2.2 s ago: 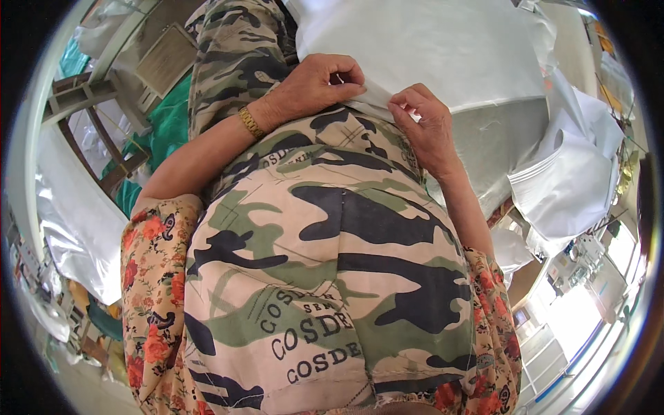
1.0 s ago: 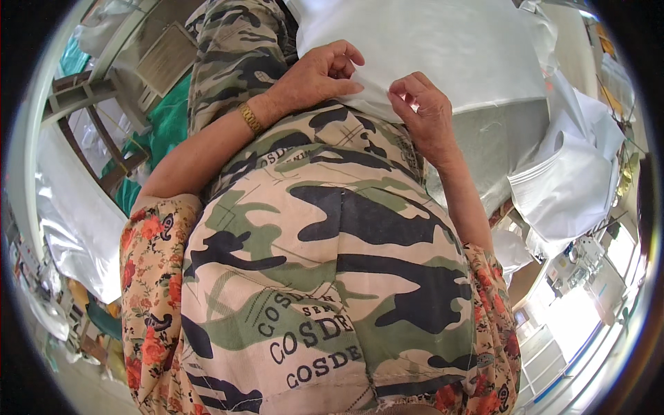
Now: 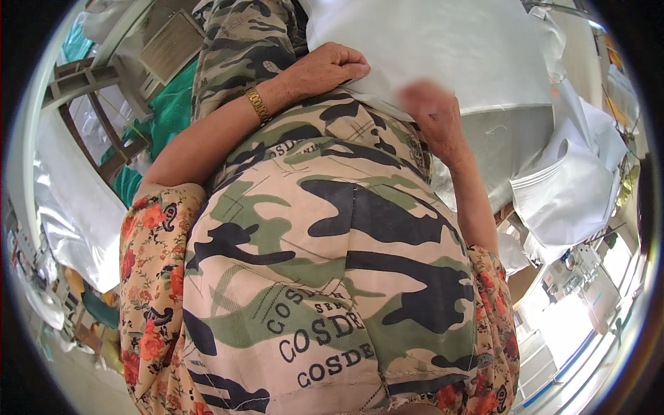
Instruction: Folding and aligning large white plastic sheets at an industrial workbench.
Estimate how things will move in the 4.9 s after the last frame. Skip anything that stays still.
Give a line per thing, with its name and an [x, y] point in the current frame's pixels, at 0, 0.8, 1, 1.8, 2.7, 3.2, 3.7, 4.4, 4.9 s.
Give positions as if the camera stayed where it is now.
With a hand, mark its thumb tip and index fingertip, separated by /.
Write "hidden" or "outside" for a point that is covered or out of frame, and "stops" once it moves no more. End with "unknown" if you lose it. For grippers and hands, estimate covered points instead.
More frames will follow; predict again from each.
large white plastic sheet: [430, 50] [427, 50] [427, 48] [425, 43] [447, 56] [441, 59] [436, 59] [438, 60] [437, 47]
left hand: [367, 74]/[361, 79] [373, 85]/[374, 77] [373, 83]/[368, 78] [379, 83]/[377, 77] [379, 100]/[372, 93] [374, 94]/[367, 86] [365, 91]/[366, 87] [369, 107]/[357, 82] [371, 69]/[367, 66]
right hand: [405, 98]/[405, 95] [408, 96]/[410, 93] [400, 89]/[403, 88] [398, 86]/[399, 86] [393, 103]/[399, 103] [422, 105]/[422, 105] [408, 133]/[412, 125] [412, 106]/[413, 105] [412, 86]/[414, 82]

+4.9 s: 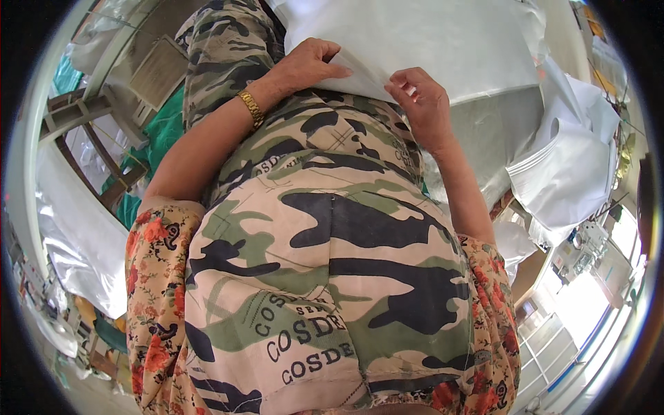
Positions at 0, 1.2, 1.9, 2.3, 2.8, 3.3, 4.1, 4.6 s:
large white plastic sheet: [412, 44] [417, 36] [405, 43] [406, 47] [403, 31] stops
left hand: [350, 74]/[346, 72] [352, 59]/[351, 51] [350, 58]/[340, 57] [342, 71]/[338, 64] [340, 77]/[337, 72] [341, 79]/[337, 71] [344, 82]/[342, 65] [342, 82]/[341, 66]
right hand: [392, 86]/[393, 82] [354, 53]/[357, 49] [421, 101]/[427, 105] [455, 117]/[459, 116] [362, 70]/[365, 62] [357, 71]/[364, 66] [380, 81]/[382, 79] [368, 68]/[369, 63]

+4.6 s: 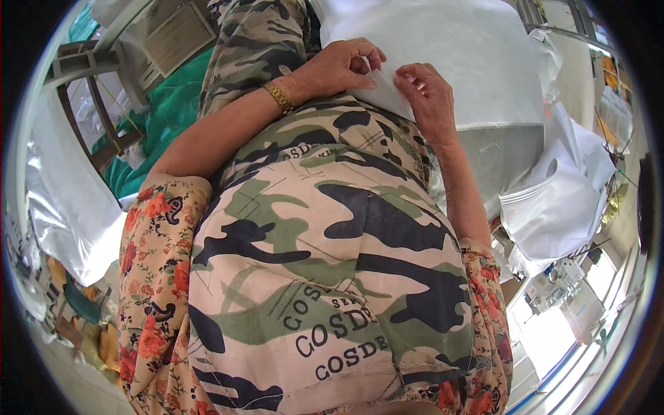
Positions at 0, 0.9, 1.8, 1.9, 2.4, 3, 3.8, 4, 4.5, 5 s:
large white plastic sheet: [436, 56] [434, 48] [433, 49] [432, 50] [441, 51] [442, 51] [432, 57] [432, 57] [439, 64] [448, 65]
left hand: [370, 87]/[372, 72] [380, 74]/[382, 66] [389, 77]/[382, 67] [389, 79]/[382, 70] [382, 83]/[375, 74] [386, 72]/[385, 67] [391, 86]/[389, 82] stops
right hand: [398, 80]/[399, 75] [397, 74]/[402, 72] [404, 70]/[408, 70] [405, 70]/[409, 70] [411, 66]/[413, 68] [407, 70]/[407, 66] [397, 83]/[403, 82] [398, 87]/[406, 87] [443, 114]/[447, 121] [461, 112]/[461, 117]

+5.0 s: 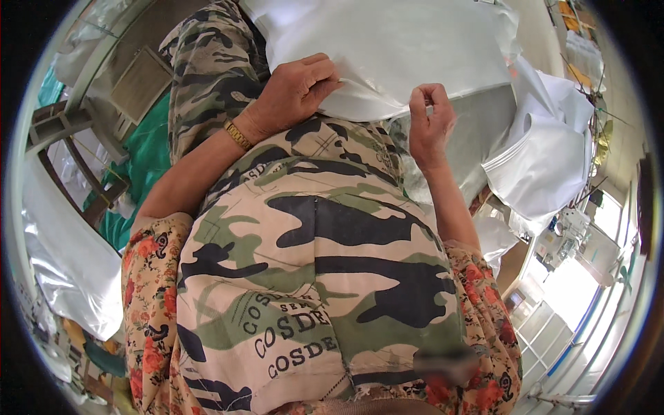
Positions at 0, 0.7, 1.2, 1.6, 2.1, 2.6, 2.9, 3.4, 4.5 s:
left hand: [339, 85]/[329, 81] [333, 78]/[323, 75] [322, 72]/[312, 74] [325, 87]/[322, 83] [326, 90]/[319, 84] [336, 82]/[325, 77] [337, 85]/[329, 79] stops
right hand: [414, 92]/[416, 97] [387, 114]/[387, 114] [450, 132]/[450, 134] [429, 103]/[431, 100] [353, 81]/[352, 81] [350, 79]/[351, 75] [348, 83]/[355, 82] [374, 81]/[375, 82] [366, 90]/[369, 92]

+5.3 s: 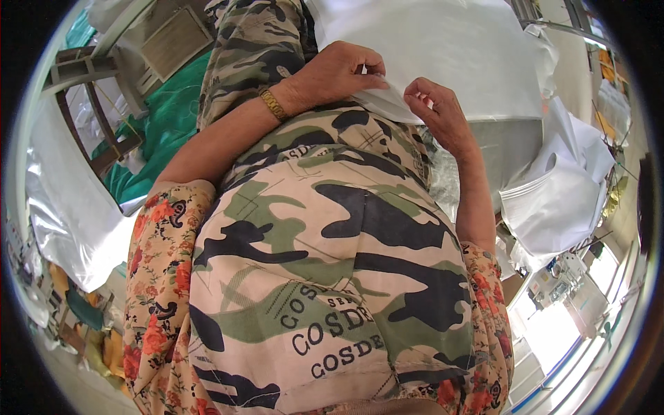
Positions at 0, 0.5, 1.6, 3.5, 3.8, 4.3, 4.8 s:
left hand: [385, 86]/[377, 79] [381, 85]/[379, 81] [388, 98]/[379, 93] [390, 97]/[376, 90] [388, 90]/[376, 86] stops
right hand: [409, 98]/[412, 98] [410, 96]/[413, 94] [396, 96]/[402, 96] [462, 99]/[463, 106] [442, 101]/[445, 92] [418, 108]/[422, 95] [415, 98]/[420, 98]

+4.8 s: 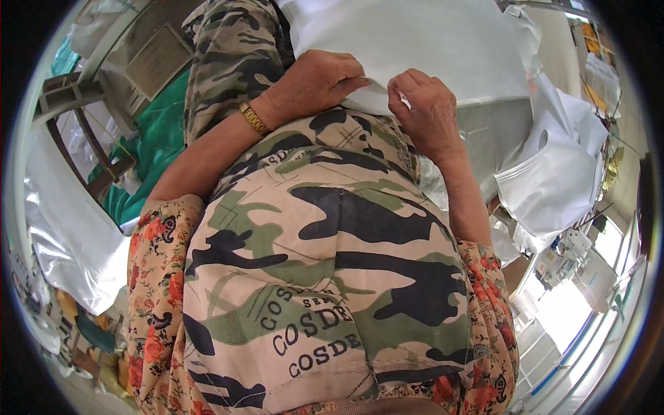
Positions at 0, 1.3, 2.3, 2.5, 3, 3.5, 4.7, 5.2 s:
left hand: [367, 85]/[354, 80] [363, 84]/[352, 81] [357, 78]/[346, 76] [353, 78]/[348, 73] [344, 68]/[345, 60] [354, 87]/[352, 71] [356, 85]/[361, 79] [359, 81]/[352, 76]
right hand: [393, 91]/[399, 90] [404, 100]/[405, 96] [456, 123]/[455, 121] [388, 120]/[388, 111] [386, 105]/[386, 103] [388, 105]/[390, 102] [367, 88]/[367, 79] [403, 80]/[410, 83]

